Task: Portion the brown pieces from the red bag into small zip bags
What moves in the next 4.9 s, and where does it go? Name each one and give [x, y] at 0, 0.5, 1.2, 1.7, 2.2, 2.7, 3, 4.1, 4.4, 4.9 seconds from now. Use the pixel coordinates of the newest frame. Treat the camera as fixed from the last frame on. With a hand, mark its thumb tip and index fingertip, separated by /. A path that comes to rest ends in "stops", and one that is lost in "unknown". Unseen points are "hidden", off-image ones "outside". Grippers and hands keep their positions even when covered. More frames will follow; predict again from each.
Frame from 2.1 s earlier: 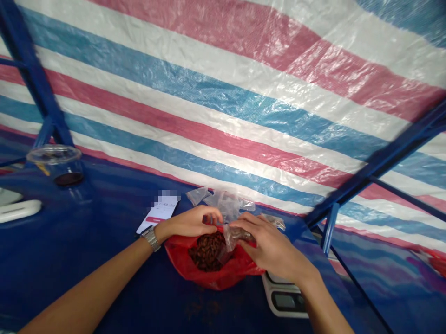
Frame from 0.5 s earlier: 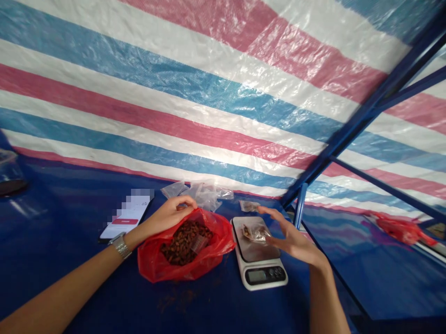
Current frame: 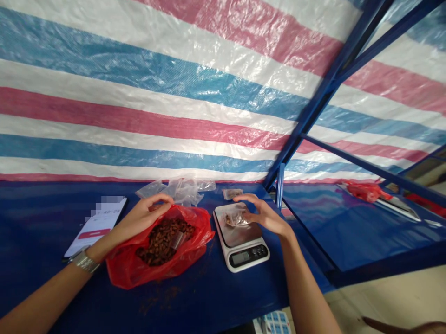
small clear zip bag: [238, 219] [237, 218] [228, 199] [177, 199] [175, 203] [177, 207] [180, 209] [176, 209] [246, 176] [239, 190]
left hand: [175, 203]/[175, 206] [154, 186]/[162, 198] [157, 189]/[161, 197] [167, 196]/[174, 190] [167, 195]/[178, 198] [172, 199]/[180, 204] [176, 202]/[180, 204] [169, 200]/[171, 206] [155, 190]/[167, 187] [160, 200]/[169, 201]
right hand: [242, 214]/[234, 200] [239, 219]/[232, 201] [228, 203]/[228, 193] [173, 204]/[172, 200] [185, 193]/[186, 198] [185, 195]/[184, 202] [179, 199]/[179, 204] [178, 198]/[180, 206] [242, 174]/[241, 177] [204, 189]/[206, 186]

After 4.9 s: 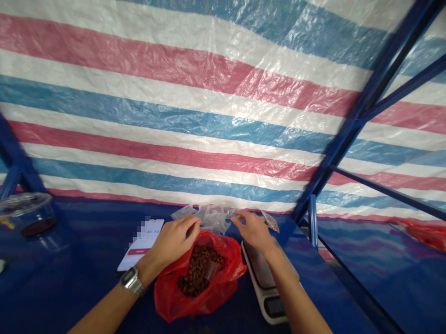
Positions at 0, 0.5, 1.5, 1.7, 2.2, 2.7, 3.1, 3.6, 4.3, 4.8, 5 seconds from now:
small clear zip bag: hidden [210, 211] [195, 233] [192, 231] [190, 226] [190, 222] [195, 226] [198, 232] [192, 236] [191, 230] [191, 228]
small clear plastic scoop cup: [210, 270] [210, 270] [212, 256] [210, 245] [208, 254] [209, 258] [213, 233] [206, 227] [216, 251] [212, 251] [209, 251]
left hand: [197, 224]/[203, 227] [204, 225]/[205, 207] [197, 241]/[195, 238] [197, 238]/[194, 236] [198, 234]/[199, 230] [201, 228]/[200, 227] [200, 230]/[204, 226] [210, 238]/[211, 228] [195, 251]/[195, 241] unknown
right hand: [233, 217]/[234, 214] [221, 214]/[224, 210] [212, 260]/[206, 252] [215, 249]/[204, 240] [216, 256]/[203, 253] [209, 266]/[198, 263] [217, 239]/[212, 230] [215, 232]/[200, 223] [224, 255]/[214, 249] [222, 249]/[207, 250] [220, 253]/[205, 261]

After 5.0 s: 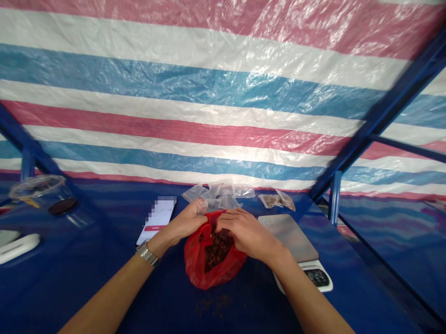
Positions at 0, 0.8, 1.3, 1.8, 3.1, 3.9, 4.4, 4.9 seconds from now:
small clear zip bag: [202, 207] [200, 206] hidden hidden [200, 203] [172, 260] [171, 263] [189, 248]
small clear plastic scoop cup: [222, 229] [225, 240] [213, 243] [217, 242] [226, 212] [228, 240] [220, 242] [222, 238]
red plastic bag of brown pieces: [215, 251] [215, 254] hidden hidden [214, 253] [219, 252] [224, 250] [229, 250]
right hand: [233, 232]/[218, 238] [241, 244]/[222, 251] [222, 245]/[210, 245] [221, 250]/[208, 251] [232, 215]/[220, 207] [243, 244]/[226, 243] [228, 244]/[207, 244] [227, 244]/[217, 244]

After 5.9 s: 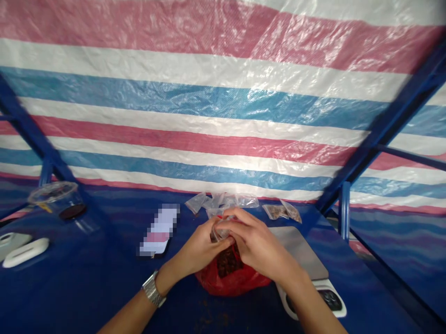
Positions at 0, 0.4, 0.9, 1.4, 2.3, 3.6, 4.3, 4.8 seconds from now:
small clear zip bag: [219, 233] [210, 225] [207, 288] [195, 284] [223, 227] [187, 277] [194, 256] [231, 225]
small clear plastic scoop cup: [223, 228] [235, 215] [228, 256] [225, 245] [232, 220] [228, 248] [228, 241] [242, 216]
left hand: [234, 237]/[234, 227] [224, 224]/[221, 227] [221, 281]/[210, 284] [216, 268]/[205, 281] [239, 228]/[238, 216] [210, 259]/[193, 235] [215, 247]/[196, 224] [243, 232]/[236, 204]
right hand: [236, 233]/[212, 229] [243, 224]/[226, 213] [243, 260]/[221, 263] [235, 251]/[222, 247] [242, 222]/[225, 212] [241, 252]/[225, 248] [239, 244]/[224, 243] [252, 223]/[235, 213]

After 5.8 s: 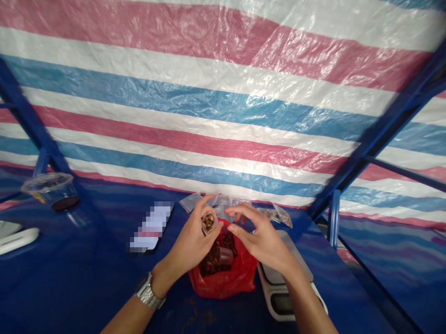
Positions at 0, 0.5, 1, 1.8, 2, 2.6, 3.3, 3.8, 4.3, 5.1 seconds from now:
small clear zip bag: [208, 223] [222, 226] [221, 218] [226, 223] [226, 221] [226, 224] [229, 236] stops
left hand: [219, 222]/[214, 198] [228, 232]/[220, 204] [228, 229]/[224, 207] [221, 220]/[225, 216] [218, 217]/[222, 214] [219, 216]/[222, 214] [207, 247]/[221, 221] [201, 230]/[219, 221] [202, 227]/[219, 215] [218, 245]/[228, 232]
right hand: [227, 228]/[222, 217] [233, 221]/[230, 228] [232, 219]/[234, 206] [238, 221]/[240, 212] [238, 221]/[243, 210] [230, 226]/[237, 208] [223, 238]/[219, 231] [222, 240]/[221, 233] [223, 232]/[221, 230] [227, 228]/[223, 229]

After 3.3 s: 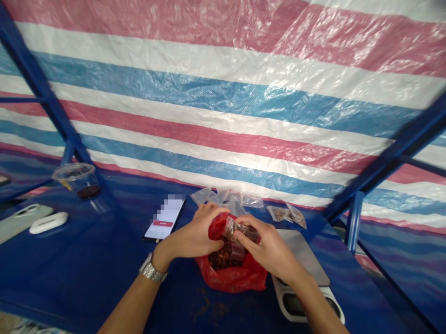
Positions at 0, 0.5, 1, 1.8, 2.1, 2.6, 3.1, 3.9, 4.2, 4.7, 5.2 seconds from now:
small clear zip bag: [241, 232] [242, 232] [241, 233] [240, 233] [243, 234] [269, 225] [307, 253] [307, 253] [306, 250] [277, 234] [278, 232]
left hand: [219, 241]/[234, 216] [213, 223]/[231, 216] [215, 221]/[231, 211] [229, 240]/[240, 228] [228, 241]/[241, 222] [221, 225]/[235, 216] [227, 225]/[234, 215] [225, 215]/[227, 210] [224, 214]/[226, 209] [222, 212]/[226, 211] [220, 211]/[226, 210]
right hand: [236, 233]/[232, 226] [234, 235]/[234, 228] [236, 228]/[233, 225] [239, 224]/[235, 224] [242, 228]/[237, 225] [271, 221]/[269, 223] [303, 231]/[295, 223] [316, 228]/[310, 231] [303, 248]/[296, 234] [273, 239]/[268, 224] [273, 240]/[269, 224]

